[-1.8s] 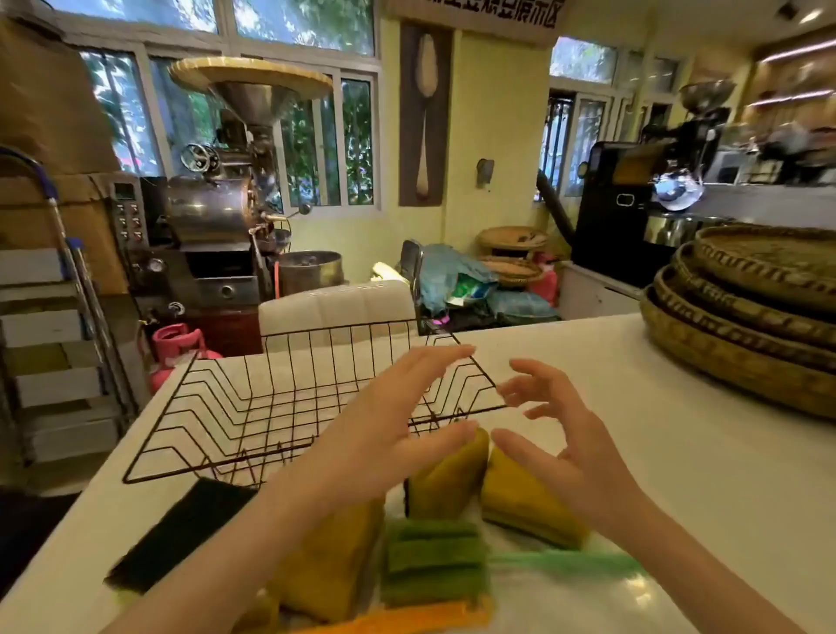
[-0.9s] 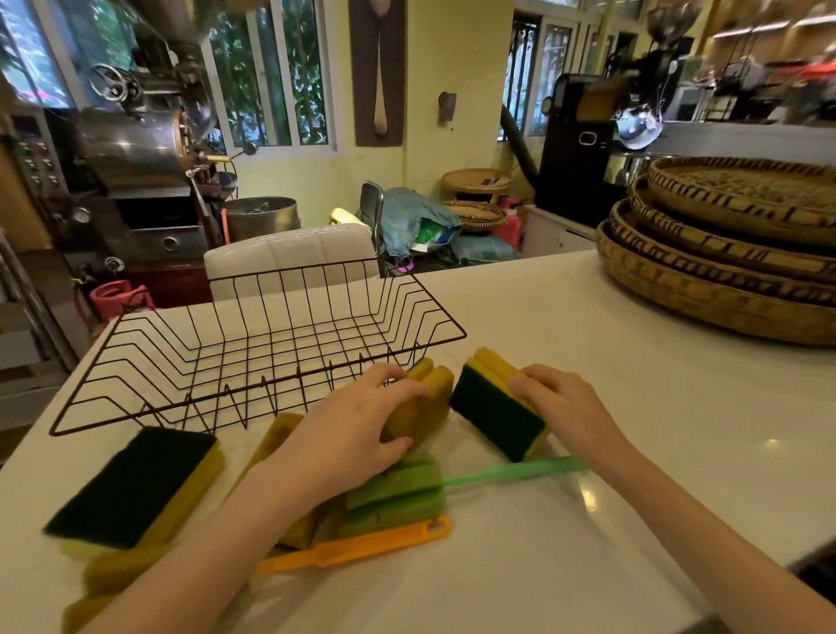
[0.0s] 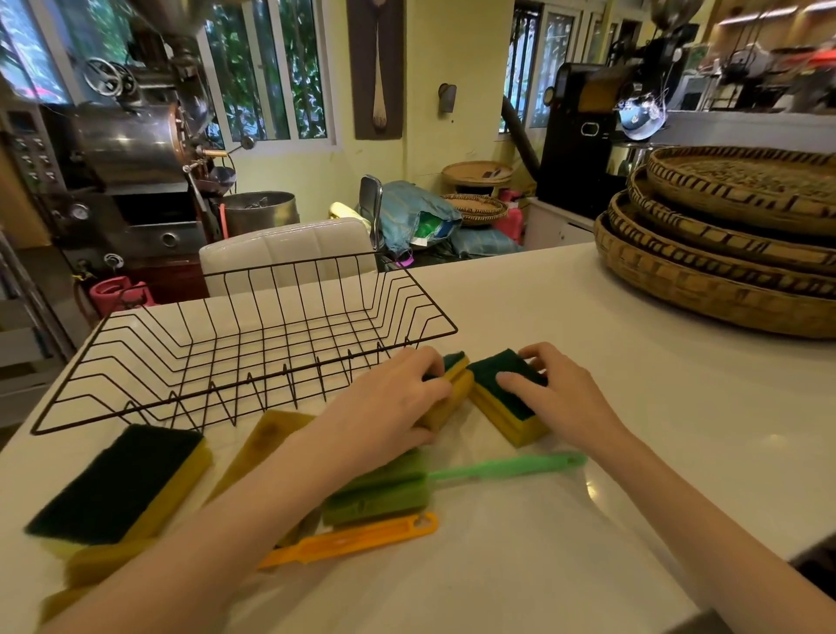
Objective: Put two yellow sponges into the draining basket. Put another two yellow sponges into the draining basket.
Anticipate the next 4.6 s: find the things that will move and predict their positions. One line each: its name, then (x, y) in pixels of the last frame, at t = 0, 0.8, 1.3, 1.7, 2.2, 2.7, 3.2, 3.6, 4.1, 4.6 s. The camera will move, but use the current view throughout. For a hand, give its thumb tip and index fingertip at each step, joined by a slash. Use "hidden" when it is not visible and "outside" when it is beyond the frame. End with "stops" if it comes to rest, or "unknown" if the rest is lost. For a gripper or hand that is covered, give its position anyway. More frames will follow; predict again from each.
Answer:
yellow sponge with green scouring top: (511, 396) (514, 395) (527, 301) (446, 226) (353, 272) (353, 297) (357, 313) (360, 316) (346, 318) (323, 321)
yellow sponge with green scouring top: (443, 390) (441, 398) (453, 348) (364, 257) (305, 314) (312, 324) (312, 321) (312, 322) (287, 325) (287, 325)
left hand: (454, 425)/(461, 385) (464, 404)/(435, 370) (467, 321)/(445, 321) (377, 250)/(353, 241) (333, 302)/(297, 298) (340, 309)/(301, 302) (335, 305)/(299, 301) (328, 314)/(306, 307) (280, 312)/(276, 267) (186, 456)/(183, 385)
right hand: (496, 370)/(512, 353) (497, 397)/(517, 357) (514, 304)/(542, 266) (431, 225)/(469, 191) (333, 274)/(362, 251) (331, 299)/(351, 280) (334, 309)/(355, 295) (354, 309)/(358, 305) (277, 297)/(281, 258) (204, 496)/(207, 417)

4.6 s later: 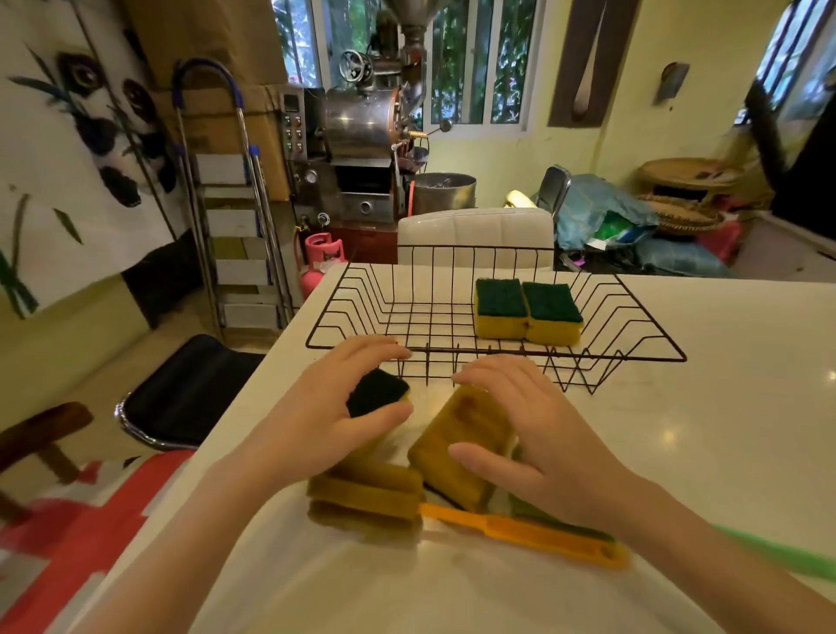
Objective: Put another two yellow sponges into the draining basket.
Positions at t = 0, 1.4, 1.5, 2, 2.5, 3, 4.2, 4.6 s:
yellow sponge with dark green scouring top: (375, 399) (376, 409) (377, 410) (380, 411) (379, 370) (412, 255) (404, 309) (407, 309)
yellow sponge with green top and stained underside: (461, 444) (454, 433) (456, 434) (452, 436) (488, 387) (493, 255) (454, 285) (451, 297)
left hand: (421, 403)/(431, 342) (396, 438)/(395, 380) (396, 438)/(394, 378) (392, 440)/(384, 383) (384, 399)/(387, 344) (429, 261)/(402, 221) (410, 293)/(405, 290) (407, 315)/(408, 293)
right hand: (444, 445)/(436, 374) (485, 366)/(477, 392) (482, 355)/(476, 382) (434, 485)/(426, 390) (494, 443)/(460, 348) (491, 298)/(489, 221) (450, 305)/(440, 257) (447, 313)/(435, 270)

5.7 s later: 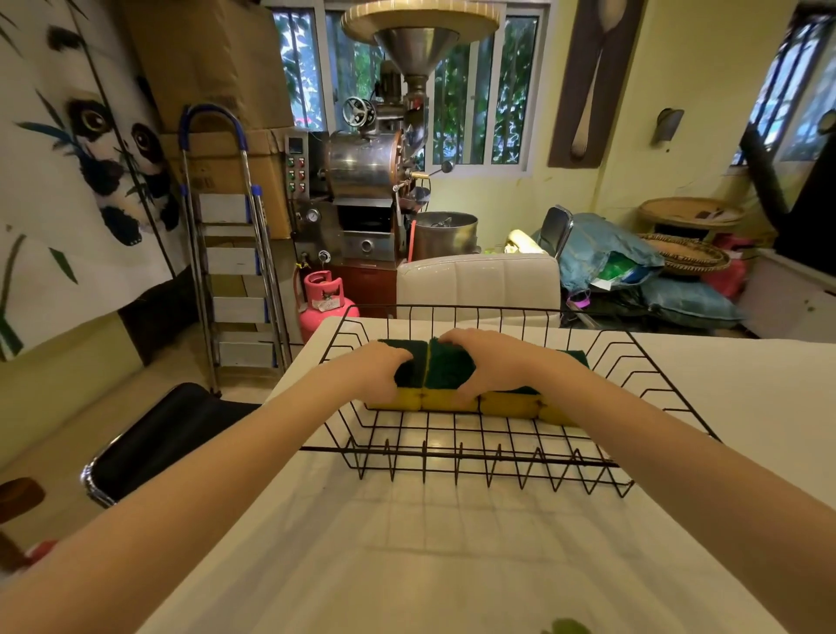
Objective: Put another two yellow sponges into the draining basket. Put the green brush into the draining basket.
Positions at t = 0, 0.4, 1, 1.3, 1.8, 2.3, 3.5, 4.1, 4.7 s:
green sponge brush with green handle: (567, 627) (567, 627) (567, 627) (567, 627) (635, 580) (528, 402) (430, 419) (438, 427) (438, 427)
left hand: (398, 391)/(414, 362) (512, 416)/(519, 337) outside/(743, 565) outside/(738, 622) outside/(670, 564) (505, 443)/(535, 368) (407, 427)/(422, 382) (432, 489)/(447, 392) outside
right hand: (453, 400)/(435, 338) (488, 405)/(484, 320) outside/(673, 571) outside outside (611, 434)/(595, 415) (499, 432)/(478, 425) (452, 492)/(419, 427) outside

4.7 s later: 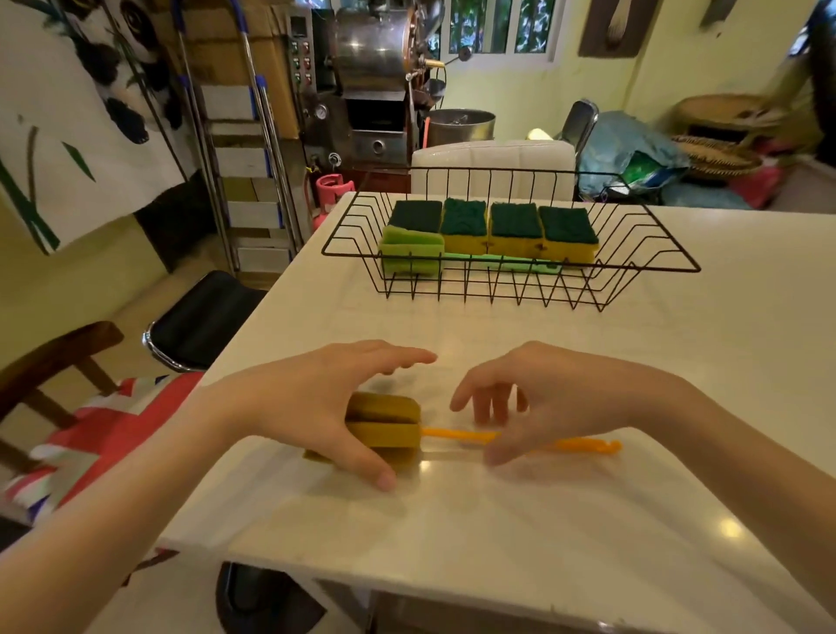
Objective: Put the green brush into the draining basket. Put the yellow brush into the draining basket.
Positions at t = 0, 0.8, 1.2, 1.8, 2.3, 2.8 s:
yellow sponge brush with orange handle: (422, 431) (456, 305) (487, 218) (607, 101) (552, 208) (533, 269)
left hand: (399, 487)/(456, 364) (453, 314)/(469, 270) (482, 218)/(499, 172) (516, 173)/(535, 170) (464, 222)/(480, 221) (474, 263)/(491, 260)
right hand: (472, 460)/(440, 410) (512, 319)/(488, 309) (537, 227)/(515, 214) (537, 127)/(546, 121) (575, 216)/(558, 155) (552, 274)/(552, 252)

